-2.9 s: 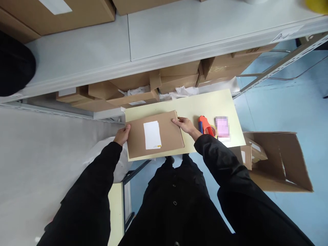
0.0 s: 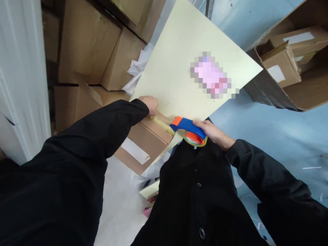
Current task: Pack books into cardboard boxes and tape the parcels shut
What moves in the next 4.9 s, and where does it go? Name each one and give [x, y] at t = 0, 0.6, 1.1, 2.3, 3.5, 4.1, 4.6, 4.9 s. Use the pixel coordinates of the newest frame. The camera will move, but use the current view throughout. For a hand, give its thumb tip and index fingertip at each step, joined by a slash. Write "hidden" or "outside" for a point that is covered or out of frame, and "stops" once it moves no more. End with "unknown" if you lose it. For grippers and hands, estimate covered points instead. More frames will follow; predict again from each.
brown cardboard parcel with white labels and yellow tape: [143, 142] [142, 145] [142, 145] [125, 135] [141, 136] [157, 150] [157, 148] [153, 142]
orange and blue tape dispenser: [190, 131] [187, 132] [187, 133] [164, 99] [173, 119] [155, 115] [181, 114] [213, 114]
left hand: [154, 116]/[154, 113] [158, 119]/[160, 112] [149, 141]/[157, 122] [149, 141]/[129, 122] [142, 115]/[130, 106] [139, 130]/[135, 120] [141, 127]/[136, 122] [129, 129]/[126, 126]
right hand: [192, 121]/[193, 130] [189, 123]/[190, 131] [189, 122]/[190, 131] [168, 81]/[169, 89] [179, 104]/[179, 112] [153, 99]/[156, 105] [178, 99]/[182, 105] [206, 99]/[207, 103]

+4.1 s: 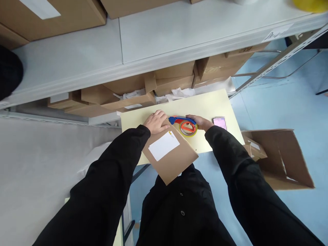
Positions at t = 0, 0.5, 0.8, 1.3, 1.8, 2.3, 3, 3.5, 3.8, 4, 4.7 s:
brown cardboard parcel with white labels and yellow tape: [167, 148] [168, 147] [164, 142] [154, 138] [158, 141] [158, 141] [160, 142] [161, 145] [160, 144] [155, 137] [153, 145]
orange and blue tape dispenser: [185, 124] [202, 135] [219, 147] [188, 125] [190, 126] [213, 140] [183, 124] [184, 124] [191, 126] [207, 135] [193, 138]
left hand: [169, 125]/[168, 118] [169, 125]/[166, 119] [158, 120]/[154, 117] [141, 125]/[138, 121] [175, 129]/[175, 120] [172, 121]/[169, 115] [146, 118]/[135, 119] [166, 131]/[167, 121] [164, 128]/[162, 119] [151, 121]/[148, 115] [142, 132]/[138, 127]
right hand: [186, 116]/[186, 120] [201, 126]/[202, 131] [217, 137]/[216, 140] [191, 117]/[190, 122] [192, 117]/[192, 122] [215, 132]/[214, 136] [184, 115]/[184, 119] [185, 115]/[186, 119] [193, 118]/[193, 123] [205, 125]/[206, 130] [193, 128]/[194, 133]

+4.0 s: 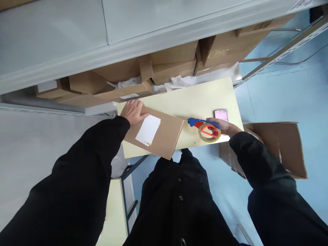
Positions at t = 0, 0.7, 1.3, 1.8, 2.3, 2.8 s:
brown cardboard parcel with white labels and yellow tape: [152, 131] [150, 138] [154, 142] [155, 139] [150, 140] [147, 141]
orange and blue tape dispenser: [207, 129] [193, 132] [196, 131] [203, 114] [191, 121] [188, 101]
left hand: [148, 115]/[145, 107] [138, 126]/[135, 120] [173, 126]/[174, 121] [174, 120]/[174, 115] [174, 118]/[175, 107] [175, 110]/[172, 97]
right hand: [206, 119]/[206, 124] [193, 122]/[193, 127] [195, 120]/[196, 125] [193, 106]/[199, 106] [170, 100]/[177, 104] [197, 101]/[199, 103]

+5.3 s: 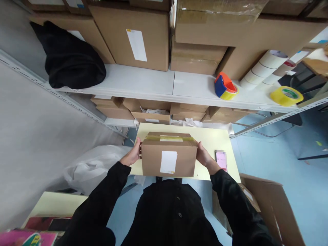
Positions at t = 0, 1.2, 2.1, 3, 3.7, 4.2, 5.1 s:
brown cardboard parcel with white labels and yellow tape: [169, 155] [174, 152] [266, 199] [287, 226] [267, 217] [267, 217] hidden
left hand: [139, 138]/[148, 145] [159, 153]/[156, 147] unknown
right hand: [199, 142]/[189, 140] [197, 165]/[200, 158] outside outside [259, 206]/[253, 200] [208, 188]/[204, 184] [149, 187]/[147, 186]

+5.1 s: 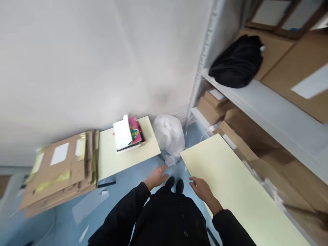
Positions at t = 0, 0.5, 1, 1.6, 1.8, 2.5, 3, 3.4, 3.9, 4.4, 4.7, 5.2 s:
pink children's picture book: [130, 131] [130, 131] [132, 133] [133, 135] [132, 137] [132, 144] [156, 137] [170, 144] [202, 168] [216, 170] [221, 172] [225, 177]
left hand: [168, 176]/[169, 168] [137, 160]/[131, 154] [125, 142]/[115, 134] [117, 146]/[116, 145] [114, 147]/[114, 145] [106, 140]/[111, 138] [130, 142]/[133, 137] [153, 150]/[158, 145] [193, 170]/[195, 165] [203, 165]/[200, 164] [207, 161]/[205, 161] [214, 163]/[212, 163]
right hand: [191, 183]/[189, 180] [155, 158]/[153, 153] [139, 145]/[141, 136] [135, 140]/[137, 136] [135, 142]/[138, 130] [135, 138]/[135, 139] [158, 144]/[160, 141] [176, 154]/[175, 153] [231, 171]/[226, 170] [247, 178]/[244, 177] [264, 176]/[256, 175] [269, 187]/[266, 185]

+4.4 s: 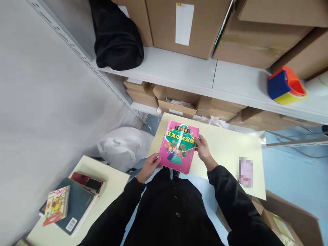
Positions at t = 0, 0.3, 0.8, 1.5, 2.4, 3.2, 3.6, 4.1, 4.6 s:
pink children's picture book: [179, 147] [179, 141] [185, 141] [189, 138] [193, 140] [195, 141] [191, 140] [200, 141] [194, 143]
left hand: [162, 159]/[162, 157] [164, 151]/[165, 150] [169, 148]/[171, 147] [175, 148]/[177, 146] [170, 147]/[172, 145] [170, 147]/[170, 145] [174, 152]/[173, 151] [171, 149]/[171, 142] [172, 147]/[173, 147]
right hand: [195, 138]/[194, 137] [202, 127]/[200, 128] [209, 130]/[208, 130] [210, 128]/[210, 129] [214, 131]/[209, 131] [219, 132]/[213, 131] [214, 124]/[210, 127] [206, 121]/[203, 124] [210, 138]/[205, 131]

